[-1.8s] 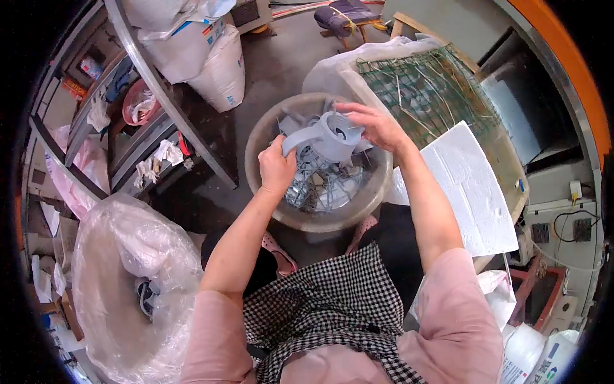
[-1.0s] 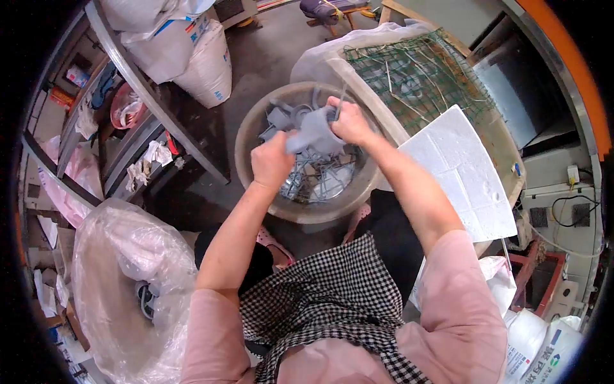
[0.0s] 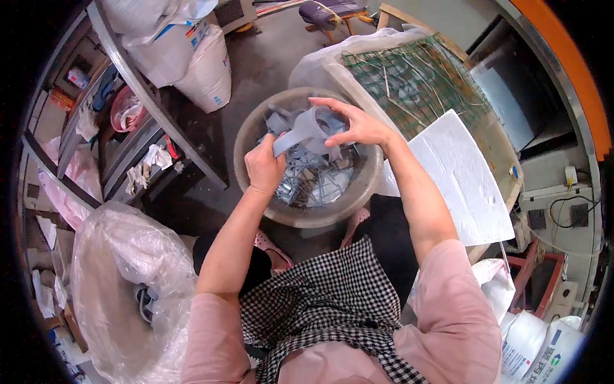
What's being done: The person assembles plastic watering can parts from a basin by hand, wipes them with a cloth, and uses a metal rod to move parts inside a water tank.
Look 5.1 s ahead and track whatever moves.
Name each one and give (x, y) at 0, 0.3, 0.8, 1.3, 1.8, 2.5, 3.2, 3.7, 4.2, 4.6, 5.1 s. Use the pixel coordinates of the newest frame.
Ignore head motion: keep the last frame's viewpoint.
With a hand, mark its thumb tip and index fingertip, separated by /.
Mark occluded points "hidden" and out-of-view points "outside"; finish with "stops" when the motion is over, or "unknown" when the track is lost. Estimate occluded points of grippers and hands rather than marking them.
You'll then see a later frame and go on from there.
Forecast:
gray plastic can top with handle: (309, 131) (306, 122) (297, 133) (292, 128) (278, 126) (283, 114) (283, 101) (285, 106) (291, 98) (279, 116) (275, 129)
small white wiping cloth: (151, 156) (151, 156) (151, 156) (151, 156) (147, 164) (278, 107) (233, 132) (274, 111) (180, 165) (136, 175) (142, 165)
left hand: (283, 141)/(275, 147) (279, 146)/(270, 151) (273, 148)/(264, 143) (161, 154)/(154, 151) (142, 154)/(140, 149) (275, 135)/(279, 113) (217, 140)/(216, 125) (271, 127)/(271, 107) (168, 168)/(168, 161) (135, 172)/(132, 177) (202, 135)/(205, 127)
right hand: (328, 146)/(312, 103) (321, 143)/(309, 88) (310, 156)/(297, 101) (307, 140)/(298, 101) (291, 137)/(285, 99) (288, 131)/(290, 82) (292, 126)/(307, 68) (289, 130)/(300, 74) (313, 110)/(314, 79) (300, 119)/(293, 92) (294, 134)/(286, 102)

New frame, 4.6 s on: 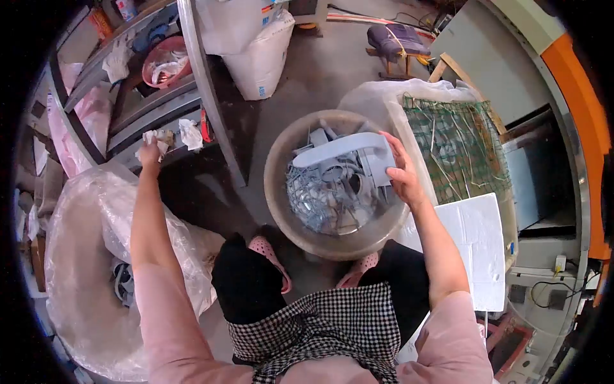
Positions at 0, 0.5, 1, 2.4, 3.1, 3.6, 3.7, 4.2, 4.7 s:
gray plastic can top with handle: (363, 155) (353, 166) (434, 147) (465, 243) (460, 258) hidden hidden hidden hidden
small white wiping cloth: (152, 139) (166, 133) stops
white foam board: (467, 250) (467, 250) (467, 250) (467, 250) (467, 250) (429, 249) (432, 248) (478, 250) (470, 247)
gray plastic can top with handle: hidden hidden hidden (515, 248) (515, 248) (515, 248) (515, 248) (482, 249) (487, 220)
left hand: (153, 136)/(147, 140) (276, 144)/(278, 132) (405, 170)/(398, 161) (475, 263)/(484, 247) (468, 261)/(477, 247) (469, 262)/(476, 249) stops
right hand: (391, 172)/(381, 133) (374, 182)/(372, 141) (465, 202)/(476, 181) (463, 254)/(465, 253) (458, 263)/(461, 265) (438, 234)/(441, 227) (440, 236)/(442, 229) (461, 250)/(461, 254) (460, 222)/(458, 217)

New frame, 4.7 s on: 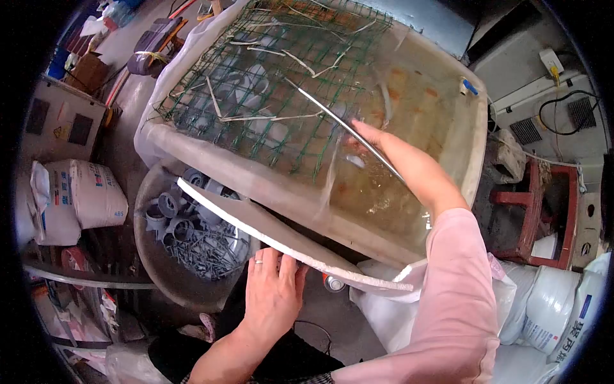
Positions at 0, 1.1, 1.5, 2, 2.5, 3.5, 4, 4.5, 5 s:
white foam board: (283, 247) (309, 233) stops
gray plastic can top with handle: hidden hidden (207, 199) (191, 221) (138, 306) (137, 299) (128, 297) (108, 295) (106, 297)
gray plastic can top with handle: hidden hidden hidden hidden hidden hidden hidden (211, 213) (163, 233)
left hand: (301, 270)/(295, 253) (168, 319)/(156, 312) (162, 313)/(152, 299) (153, 307)/(142, 294) (126, 306)/(127, 311) (117, 304)/(124, 312) (121, 303)/(123, 305) (109, 304)/(118, 313) (111, 300)/(120, 296)
right hand: (346, 136)/(342, 129) (220, 124)/(193, 99) (204, 199)/(196, 190) (187, 215)/(186, 204) (143, 299)/(135, 284) (144, 285)/(141, 274) (127, 289)/(120, 271) (210, 222)/(222, 196) (181, 234)/(159, 219)

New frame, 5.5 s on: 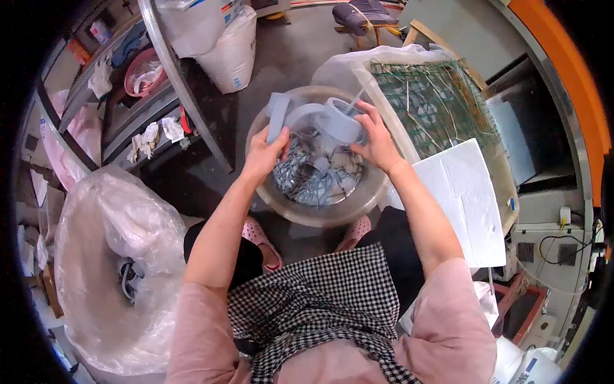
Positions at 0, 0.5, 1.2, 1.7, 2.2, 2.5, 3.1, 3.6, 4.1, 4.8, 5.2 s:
gray plastic can top with handle: (278, 112) (308, 105) (313, 104) (306, 106) (129, 162) (102, 262) hidden hidden hidden hidden hidden
gray plastic can top with handle: (334, 120) (349, 145) (347, 150) (348, 143) (178, 171) (86, 284) hidden hidden hidden hidden hidden
gray plastic can top with handle: hidden hidden hidden hidden (319, 155) (315, 159) (327, 117) (321, 111) (330, 136) (327, 132) (322, 126)
left hand: (290, 130)/(291, 140) (304, 145)/(298, 155) (319, 155)/(312, 151) (315, 147)/(308, 147) (118, 210)/(132, 219) (90, 278)/(99, 288) (299, 135)/(305, 141) (291, 129)/(283, 128) (312, 124)/(338, 144) (335, 148)/(333, 157) (313, 136)/(310, 141)
right hand: (355, 145)/(354, 120) (360, 138)/(350, 126) (358, 150)/(348, 135) (372, 135)/(368, 117) (314, 173)/(319, 151) (323, 158)/(324, 143) (346, 129)/(350, 89) (342, 129)/(352, 103) (333, 146)/(340, 118) (329, 150)/(335, 125) (322, 142)/(336, 106)

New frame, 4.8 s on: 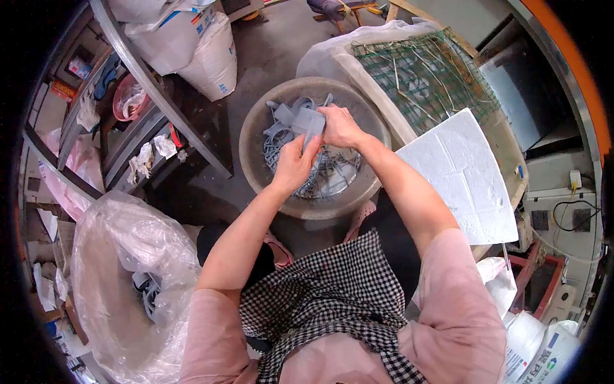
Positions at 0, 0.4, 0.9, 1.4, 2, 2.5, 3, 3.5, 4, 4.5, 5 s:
gray plastic can top with handle: (308, 125) (300, 120) (219, 382) hidden hidden hidden hidden hidden hidden hidden hidden
gray plastic can top with handle: (304, 109) (304, 109) (304, 109) (304, 109) (304, 109) (304, 109) (305, 108) (312, 113) (321, 138) (316, 159) (315, 159)
left hand: (317, 139)/(318, 149) (291, 131)/(291, 137) outside/(219, 383) unknown
right hand: (315, 142)/(319, 116) (305, 136)/(313, 97) (318, 140)/(319, 133) (307, 152)/(305, 143) (321, 165)/(317, 149) (289, 133)/(291, 111) (313, 101)/(314, 91) (337, 96)/(317, 98) (335, 129)/(321, 116) (327, 155)/(318, 142) (328, 154)/(319, 143)

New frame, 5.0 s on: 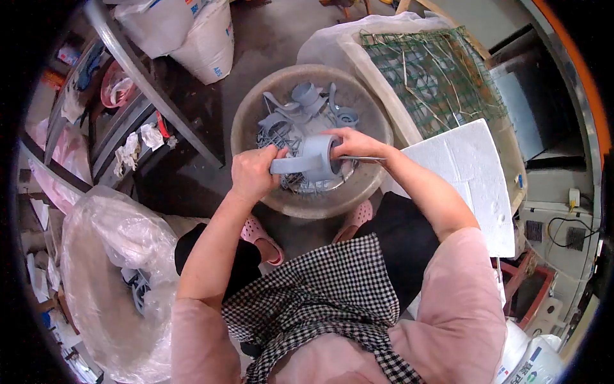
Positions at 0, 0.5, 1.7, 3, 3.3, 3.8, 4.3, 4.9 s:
gray plastic can top with handle: (313, 159) (304, 123) (323, 128) (286, 142) (292, 145) (301, 115) (302, 116) (273, 134)
gray plastic can top with handle: (344, 115) hidden hidden (346, 105) (362, 108) (371, 105) (366, 114) (353, 107)
left hand: (288, 152)/(271, 164) (264, 146)/(258, 150) (313, 143)/(305, 149) (270, 148)/(259, 148) (275, 141)/(263, 147) (275, 143)/(266, 140) (261, 147)/(248, 153) (251, 146)/(242, 152)
right hand: (328, 156)/(318, 141) (351, 105)/(342, 95) (323, 115)/(333, 111) (346, 90)/(352, 89) (373, 87)/(368, 99) (387, 83)/(385, 92) (366, 93)/(376, 86) (352, 105)/(356, 101)

